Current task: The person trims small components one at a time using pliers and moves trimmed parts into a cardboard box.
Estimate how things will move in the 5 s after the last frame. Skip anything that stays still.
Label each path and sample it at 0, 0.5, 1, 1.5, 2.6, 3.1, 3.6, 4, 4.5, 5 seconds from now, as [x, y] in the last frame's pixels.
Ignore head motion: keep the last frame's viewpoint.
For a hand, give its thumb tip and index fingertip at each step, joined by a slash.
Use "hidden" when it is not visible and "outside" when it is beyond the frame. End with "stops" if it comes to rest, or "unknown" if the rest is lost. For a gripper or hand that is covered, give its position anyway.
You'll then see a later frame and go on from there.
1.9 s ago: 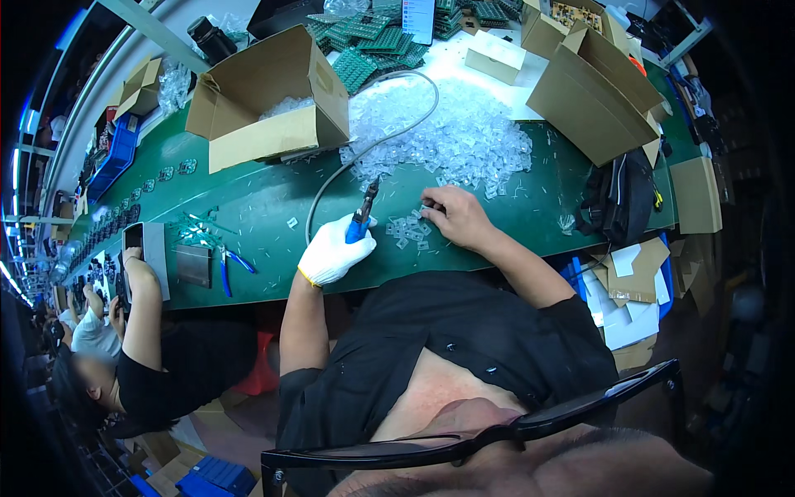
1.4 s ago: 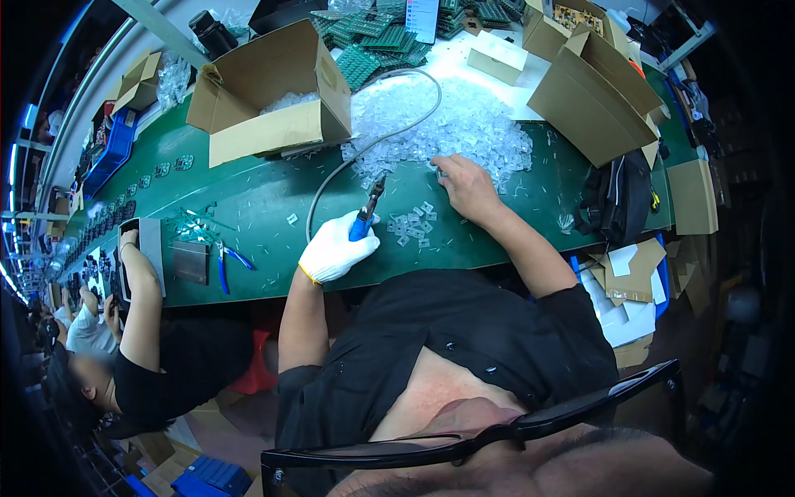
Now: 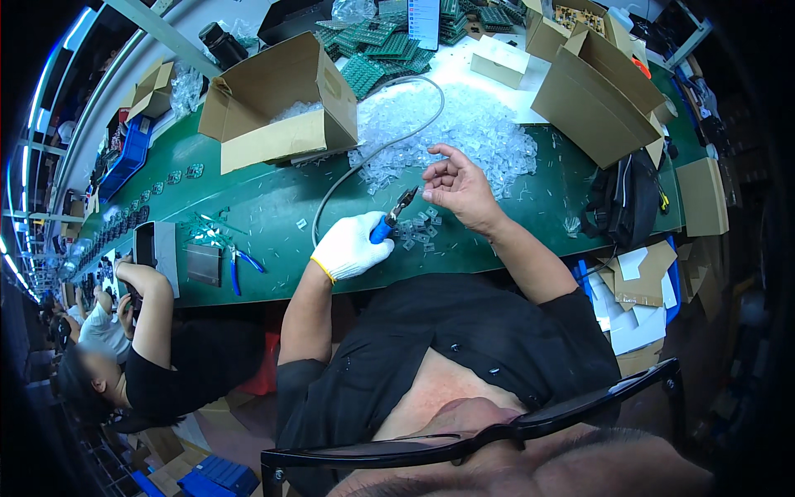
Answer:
blue-handled pneumatic cutting pliers: [391, 219] [372, 217] [375, 216] [395, 217] [398, 211] [393, 216] [371, 217] [373, 216] [394, 216] [392, 211]
small clear plastic part: [424, 190] [434, 205] hidden hidden hidden hidden hidden hidden hidden hidden
small clear plastic part: hidden hidden [444, 169] [452, 160] [425, 182] [422, 187] [431, 215] hidden hidden hidden
small clear plastic part: hidden hidden hidden hidden hidden hidden hidden [450, 176] [449, 172] [433, 183]
left hand: [391, 244]/[384, 225] [384, 242]/[377, 229] [386, 241]/[380, 228] [399, 243]/[390, 221] [407, 239]/[396, 220] [397, 238]/[382, 230] [383, 239]/[377, 226] [386, 241]/[379, 225] [401, 242]/[388, 225] [402, 239]/[391, 216]
right hand: [426, 195]/[428, 151] [438, 210]/[433, 195] [453, 179]/[447, 169] [452, 163]/[448, 156] [432, 181]/[430, 172] [426, 191]/[424, 184] [436, 216]/[436, 210] [455, 182]/[453, 174] [453, 168]/[446, 162] [432, 180]/[431, 165]

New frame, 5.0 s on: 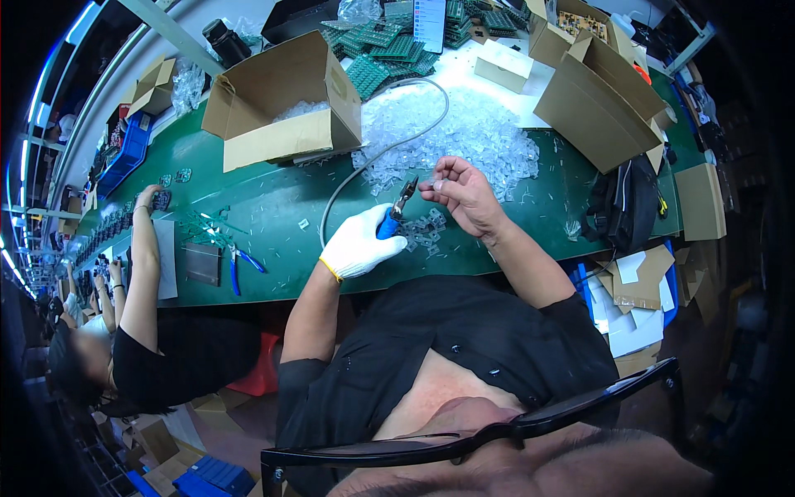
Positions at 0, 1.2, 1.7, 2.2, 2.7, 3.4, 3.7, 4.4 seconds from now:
blue-handled pneumatic cutting pliers: [395, 212] [397, 220] [379, 219] [385, 219] [396, 215] [391, 224] [380, 221] [383, 221]
small clear plastic part: [436, 185] [427, 190] [427, 212] hidden hidden hidden hidden hidden
small clear plastic part: hidden hidden hidden [454, 182] [426, 187] [427, 193] [431, 200] hidden
left hand: [405, 240]/[394, 218] [400, 244]/[391, 225] [389, 244]/[383, 226] [393, 243]/[382, 223] [405, 244]/[394, 227] [393, 246]/[385, 234] stops
right hand: [436, 182]/[435, 168] [428, 196]/[426, 167] [430, 216]/[431, 207] [464, 192]/[457, 181] [430, 191]/[432, 155] [431, 200]/[429, 158] [436, 208]/[432, 189] [456, 165]/[452, 153]

